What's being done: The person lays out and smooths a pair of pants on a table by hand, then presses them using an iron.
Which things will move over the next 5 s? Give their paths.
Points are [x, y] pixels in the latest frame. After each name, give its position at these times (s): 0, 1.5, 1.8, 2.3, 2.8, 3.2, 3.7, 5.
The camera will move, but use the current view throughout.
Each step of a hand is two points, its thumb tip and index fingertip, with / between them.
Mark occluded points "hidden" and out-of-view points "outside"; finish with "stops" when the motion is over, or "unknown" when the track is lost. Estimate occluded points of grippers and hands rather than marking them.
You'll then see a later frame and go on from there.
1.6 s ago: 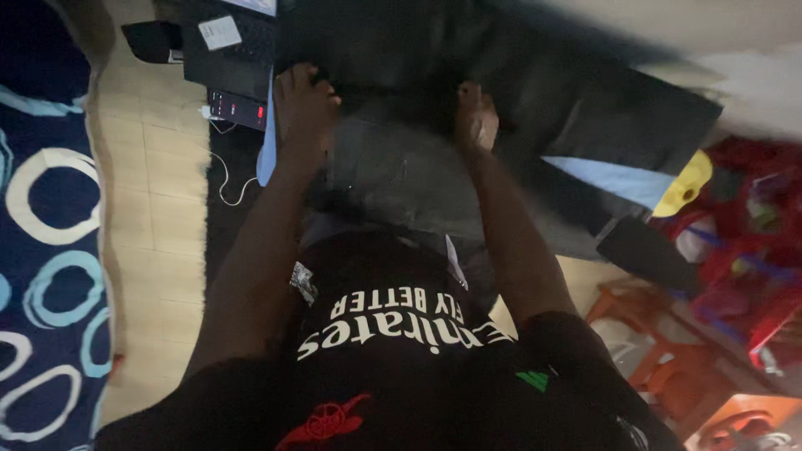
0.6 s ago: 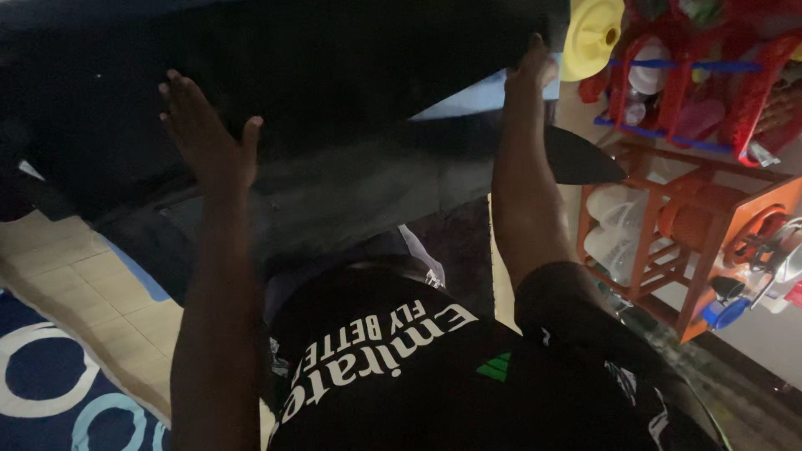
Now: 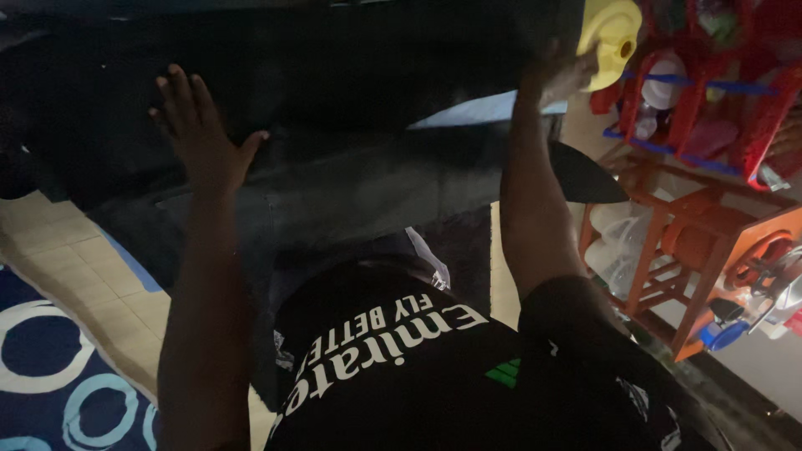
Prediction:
black pants: [313, 125] [316, 124] [326, 120] [338, 125] [337, 134] [370, 118] [377, 122] [358, 152]
left hand: [269, 135]/[191, 76] [270, 142]/[187, 74] [275, 139]/[191, 74] [260, 125]/[204, 75] [295, 122]/[208, 37] [291, 137]/[218, 49] [298, 133]/[232, 36] [219, 129]/[139, 87]
right hand: [552, 41]/[577, 48] [493, 2]/outside [305, 94]/[320, 34] [492, 10]/outside [286, 141]/[262, 86] [385, 80]/[408, 21] [387, 39]/outside [412, 69]/[446, 26]

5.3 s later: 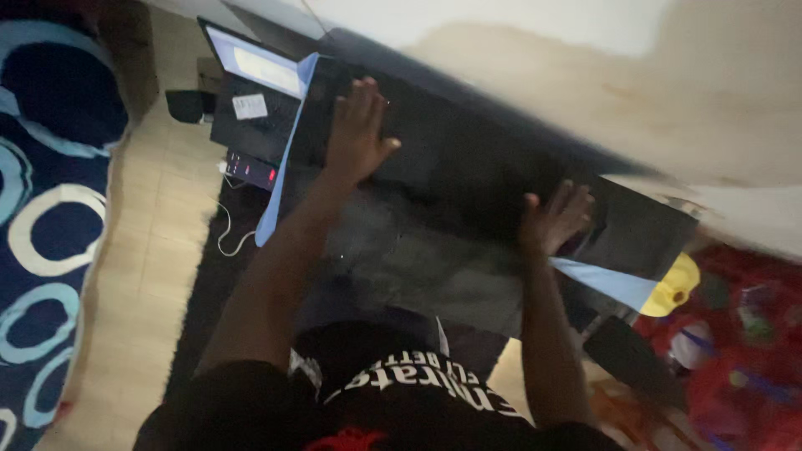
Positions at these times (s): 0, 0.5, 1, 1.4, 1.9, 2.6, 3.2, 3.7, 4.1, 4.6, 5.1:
black pants: [457, 213] [439, 206] [444, 204] [447, 211] [476, 222] [462, 224] [451, 233] [446, 211] [450, 206] stops
left hand: [402, 148]/[385, 98] [365, 193]/[362, 178] [360, 183]/[357, 172] [371, 182]/[363, 178] [452, 205]/[445, 192] [416, 184]/[407, 182] [417, 256]/[419, 232] [418, 249]/[408, 212] [401, 242]/[395, 204] [394, 235]/[399, 198] [380, 230]/[376, 187]
right hand: [525, 198]/[563, 181] [425, 218]/[443, 205] [444, 194]/[452, 184] [461, 206]/[474, 193] [408, 249]/[434, 228] [451, 263]/[486, 247] [440, 274]/[471, 253] [461, 276]/[492, 256] [481, 264]/[509, 240] [421, 259]/[449, 235] [427, 267]/[457, 239]

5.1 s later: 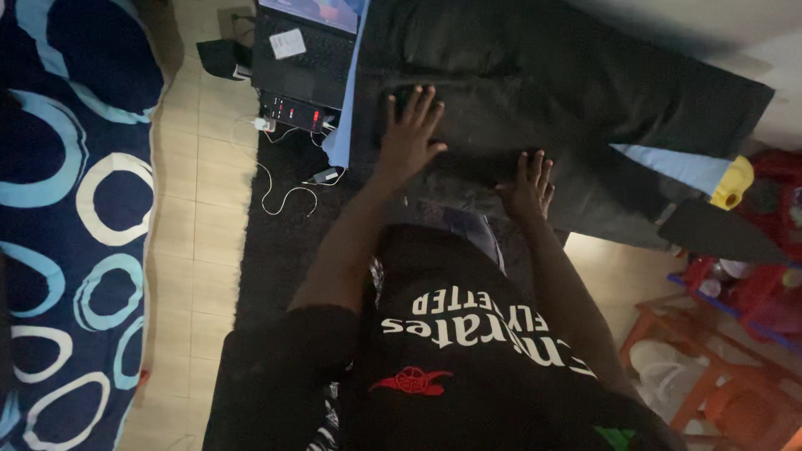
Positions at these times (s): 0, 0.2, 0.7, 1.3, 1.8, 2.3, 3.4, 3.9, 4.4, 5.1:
black pants: [526, 115] [533, 116] [538, 115] [543, 112] [548, 122] [570, 129] [544, 118] [532, 126] [530, 123] [538, 105]
left hand: [447, 151]/[441, 102] [431, 135]/[422, 90] [412, 154]/[399, 111] [417, 145]/[410, 92] [428, 162]/[425, 127] [435, 179]/[426, 126] [447, 155]/[452, 103] [434, 164]/[449, 100] [432, 161]/[441, 94] [440, 149]/[448, 80]
right hand: [496, 188]/[526, 153] [498, 188]/[528, 154] [497, 187]/[527, 155] [499, 188]/[529, 154] [508, 190]/[537, 156] [569, 191]/[606, 174] [457, 143]/[481, 99] [487, 138]/[506, 96] [532, 172]/[557, 143] [585, 166]/[616, 155]

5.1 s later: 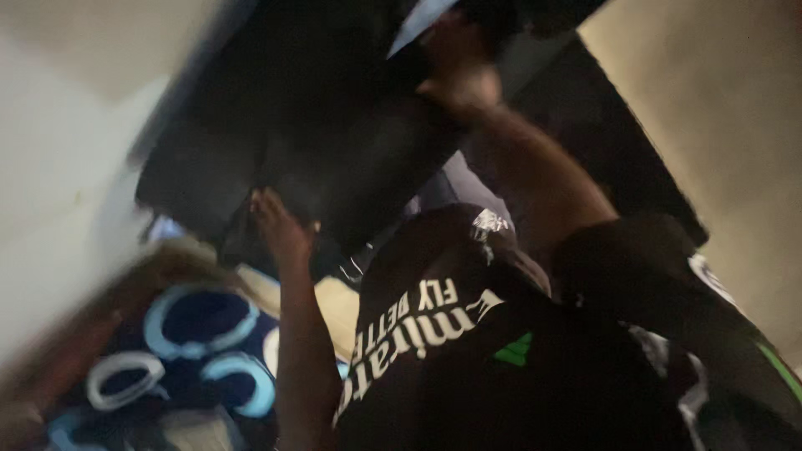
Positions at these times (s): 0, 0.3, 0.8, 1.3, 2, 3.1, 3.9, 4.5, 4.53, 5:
black pants: [332, 113] [321, 119] [283, 140] [286, 144] [282, 127] [342, 101] [344, 87] [348, 116] [346, 116] [343, 129]
left hand: [323, 222]/[265, 191] [333, 211]/[279, 190] [298, 230]/[255, 220] [273, 231]/[227, 227] [271, 233]/[221, 231] [358, 217]/[297, 194] [377, 202]/[339, 194] [334, 191]/[304, 191] [329, 189]/[297, 188] [290, 194]/[276, 189]
right hand: [424, 88]/[436, 43] [405, 119]/[418, 61] [368, 154]/[365, 109] [364, 145]/[370, 96] [365, 163]/[355, 121] [409, 120]/[416, 82] [434, 95]/[440, 50] [436, 106]/[437, 65] [436, 102]/[439, 60] [355, 145]/[327, 106]

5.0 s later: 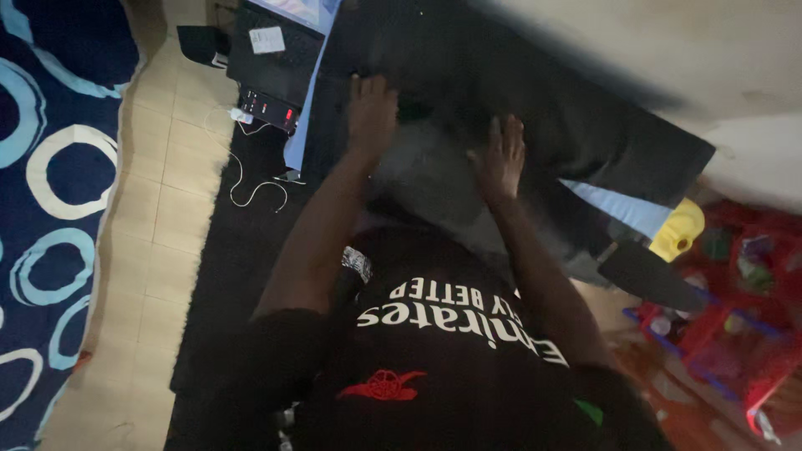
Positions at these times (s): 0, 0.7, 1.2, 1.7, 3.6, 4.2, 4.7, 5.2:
black pants: [482, 138] [482, 145] [479, 142] [505, 149] [537, 167] [538, 167] [525, 174] [507, 175]
left hand: [393, 111]/[391, 95] [363, 102]/[362, 86] [437, 101]/[431, 76] [478, 122]/[476, 65] [465, 161]/[471, 85] [532, 186]/[525, 151] [513, 208]/[511, 204] [513, 210]/[510, 206]
right hand: [469, 154]/[497, 117] [461, 161]/[459, 147] [448, 161]/[457, 140] [482, 116]/[514, 90] [621, 143]/[663, 139] [637, 174]/[680, 179] [602, 174]/[650, 167] [685, 212]/[713, 243]

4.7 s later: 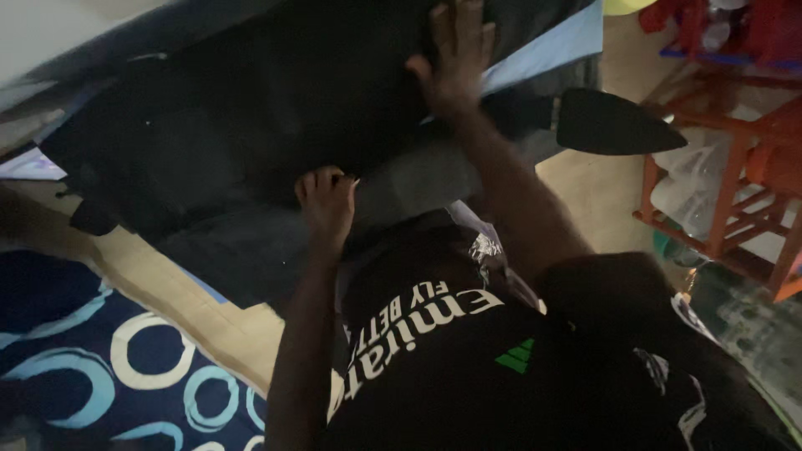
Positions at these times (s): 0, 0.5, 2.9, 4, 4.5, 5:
black pants: [332, 148] [338, 145] [318, 133] [314, 192] stops
left hand: [356, 183]/[350, 183] [356, 187]/[347, 188] [281, 158]/[199, 116] [221, 123]/[151, 108] [196, 171]/[140, 157] [176, 189]/[136, 177]
right hand: [408, 65]/[439, 15] outside outside [327, 127]/[325, 83] [333, 123]/[334, 76] [336, 122]/[339, 74]

